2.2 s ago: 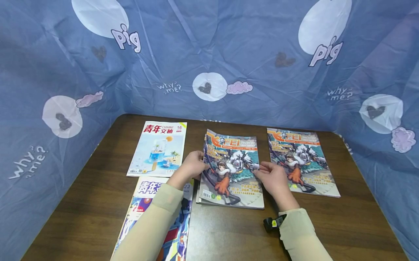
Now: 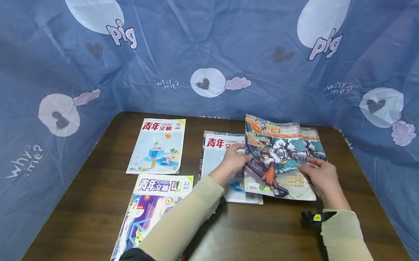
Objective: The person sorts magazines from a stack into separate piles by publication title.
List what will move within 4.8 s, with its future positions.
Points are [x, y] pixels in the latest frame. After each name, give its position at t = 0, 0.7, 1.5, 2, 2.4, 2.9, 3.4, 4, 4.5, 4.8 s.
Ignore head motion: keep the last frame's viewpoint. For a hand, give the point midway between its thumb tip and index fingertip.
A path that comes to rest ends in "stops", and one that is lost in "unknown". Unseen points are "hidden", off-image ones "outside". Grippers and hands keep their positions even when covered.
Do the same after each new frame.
fantasy magazine with orange title: [277, 158] [298, 159] [306, 159] [308, 160] [307, 160] [306, 159] [305, 161] stops
left hand: [245, 150] [264, 149] [272, 156] [273, 161] [273, 160] [273, 158] [272, 161] [269, 156] [264, 146] [256, 144]
right hand: [296, 159] [316, 159] [324, 160] [324, 162] [325, 162] [324, 162] [326, 161] [325, 154] [315, 148] [305, 145]

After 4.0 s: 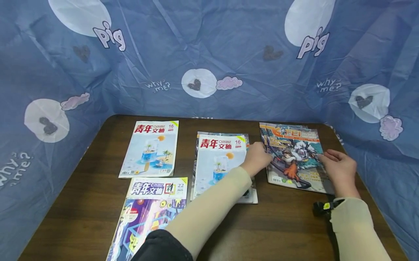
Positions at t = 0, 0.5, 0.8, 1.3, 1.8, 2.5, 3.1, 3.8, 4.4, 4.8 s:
left hand: [262, 155] [257, 145] [249, 144] [224, 146] [198, 151] [193, 156] [193, 158] [195, 155] stops
right hand: [317, 151] [307, 145] [296, 143] [276, 146] [264, 150] [256, 156] [251, 162] [248, 162] [245, 159] [244, 159]

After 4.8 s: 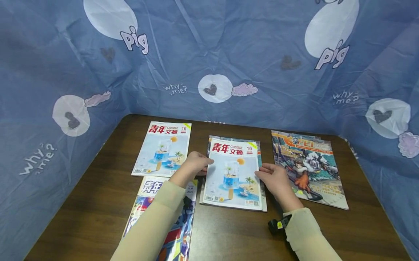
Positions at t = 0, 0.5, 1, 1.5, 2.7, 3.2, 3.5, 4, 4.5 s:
white magazine with red title and popsicle cover: [233, 173] [233, 172] [233, 171] [232, 169] [208, 161] [193, 156] [185, 153] [178, 151] [173, 150]
left hand: [208, 160] [211, 163] [212, 164] [212, 161] [187, 155] [173, 153] [166, 150] [158, 148] [154, 147]

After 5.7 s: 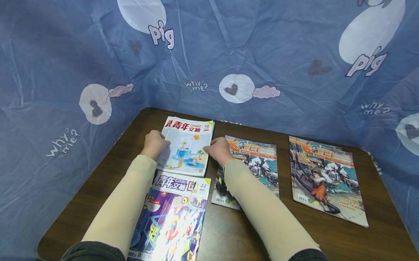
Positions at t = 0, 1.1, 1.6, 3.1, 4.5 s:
left hand: [167, 141] [185, 136] [205, 140] [218, 158] [221, 162]
right hand: [204, 148] [219, 141] [240, 143] [277, 165] [272, 170]

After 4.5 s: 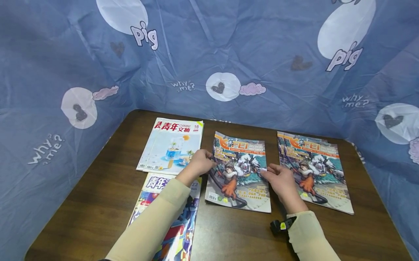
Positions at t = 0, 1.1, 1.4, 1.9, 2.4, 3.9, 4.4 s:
fantasy magazine with orange title: [239, 171] [243, 168] [250, 168] [263, 170] [277, 169] [311, 171] [315, 171]
left hand: [212, 160] [214, 157] [220, 156] [232, 156] [244, 153] [276, 156] [275, 161]
right hand: [262, 166] [264, 165] [270, 165] [284, 168] [297, 167] [328, 171] [330, 173]

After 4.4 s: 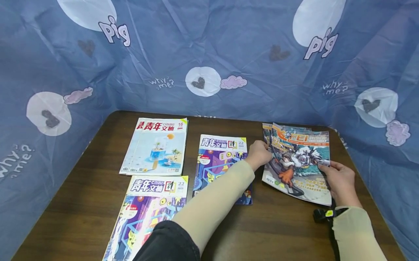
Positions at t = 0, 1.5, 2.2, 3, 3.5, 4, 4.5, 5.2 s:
left hand: [260, 154] [264, 154] [257, 146] [234, 144] [209, 147] [197, 155] [196, 157] [197, 158]
right hand: [315, 161] [319, 161] [321, 155] [293, 144] [277, 147] [264, 154] [257, 157] [245, 161]

